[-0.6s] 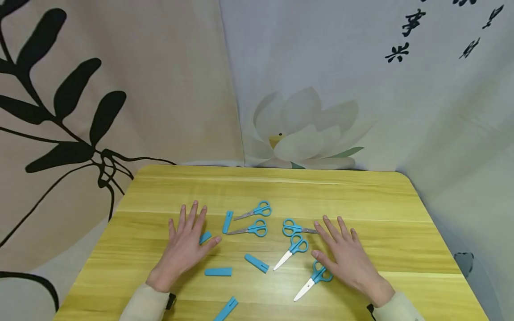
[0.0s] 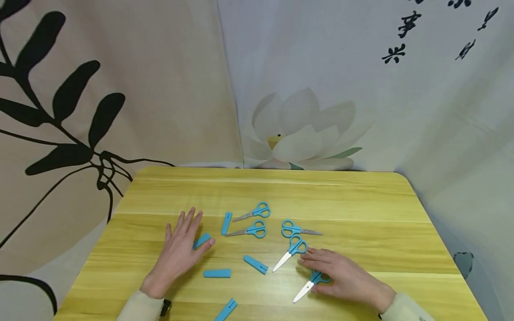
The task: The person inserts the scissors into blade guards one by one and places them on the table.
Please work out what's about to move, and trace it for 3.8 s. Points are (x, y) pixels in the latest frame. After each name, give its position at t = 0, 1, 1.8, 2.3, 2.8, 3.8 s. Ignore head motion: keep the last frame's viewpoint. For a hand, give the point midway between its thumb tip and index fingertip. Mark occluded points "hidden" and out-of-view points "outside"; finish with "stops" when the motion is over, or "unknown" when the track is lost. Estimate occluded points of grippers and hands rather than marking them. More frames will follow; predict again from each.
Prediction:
blue-handled scissors: (312, 283) (312, 279) (316, 265) (321, 259) (322, 256) (319, 246)
left hand: (204, 226) (197, 227) (193, 229) (199, 238) (200, 243) (207, 238)
right hand: (300, 276) (307, 279) (311, 267) (317, 260) (318, 259) (314, 248)

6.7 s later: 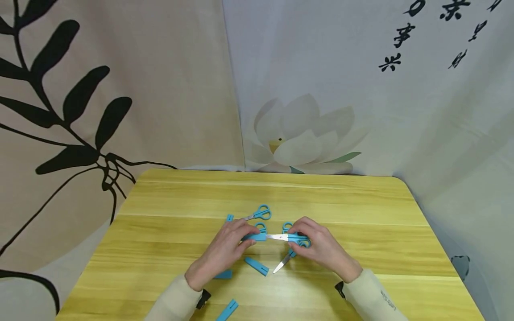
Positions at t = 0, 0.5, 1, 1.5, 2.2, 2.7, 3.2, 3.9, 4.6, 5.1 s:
blue-handled scissors: (288, 237) (284, 232) (284, 232) (282, 232) (279, 233) (279, 233) (280, 233) (284, 232) (280, 231) (279, 230)
blue blade guard: (255, 237) (254, 233) (256, 232) (257, 232) (260, 232) (260, 233) (261, 232) (264, 230) (261, 230) (260, 229)
right hand: (285, 240) (281, 234) (280, 233) (279, 234) (275, 233) (276, 234) (277, 234) (280, 233) (276, 232) (275, 232)

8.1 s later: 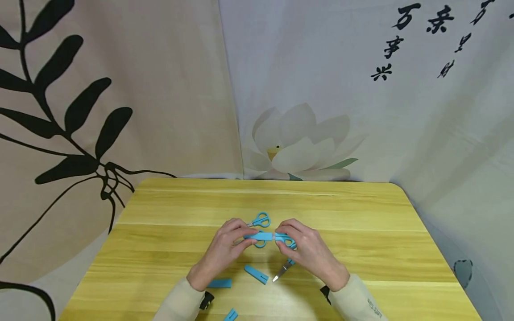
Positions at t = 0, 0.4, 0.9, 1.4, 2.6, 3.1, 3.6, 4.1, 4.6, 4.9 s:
blue-handled scissors: (276, 236) (276, 235) (276, 236) (275, 236) (275, 238) (280, 238) (304, 223) (313, 218) stops
blue blade guard: (259, 236) (259, 236) (259, 235) (259, 235) (260, 237) (264, 237) (288, 222) (299, 216) stops
left hand: (253, 238) (252, 237) (253, 237) (253, 238) (254, 238) (259, 239) (244, 235) (231, 236) (222, 239) (217, 239)
right hand: (272, 237) (271, 237) (271, 237) (271, 238) (269, 238) (273, 239) (297, 225) (306, 219) stops

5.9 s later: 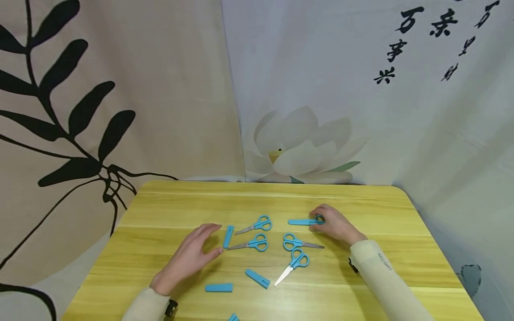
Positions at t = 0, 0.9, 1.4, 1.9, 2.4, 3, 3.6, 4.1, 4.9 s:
blue-handled scissors: (255, 226) (255, 226) (254, 226) (254, 226) (256, 224) (273, 213) (287, 215) (293, 217) (298, 218)
left hand: (217, 237) (222, 229) (227, 230) (225, 231) (226, 231) (228, 229) (236, 231) stops
right hand: (305, 221) (267, 219) (251, 223) (249, 225) (253, 223) (270, 215) (282, 218) (289, 219) (294, 220)

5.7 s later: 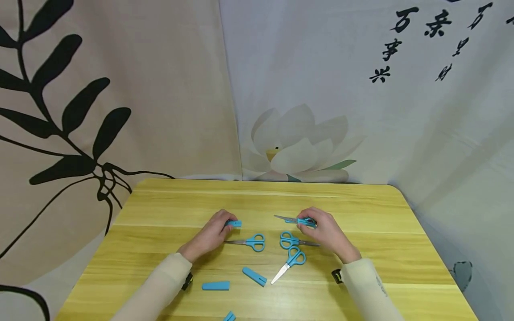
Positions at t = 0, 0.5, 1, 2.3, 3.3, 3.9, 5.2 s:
blue-handled scissors: (297, 220) (295, 222) (292, 223) (283, 233) (282, 235) (279, 234) (275, 234)
blue blade guard: (233, 224) (233, 219) (235, 222) (245, 230) (250, 231) stops
left hand: (230, 224) (230, 219) (232, 222) (242, 230) (246, 232) stops
right hand: (293, 224) (290, 225) (289, 226) (280, 235) (277, 238) (275, 237) (271, 237)

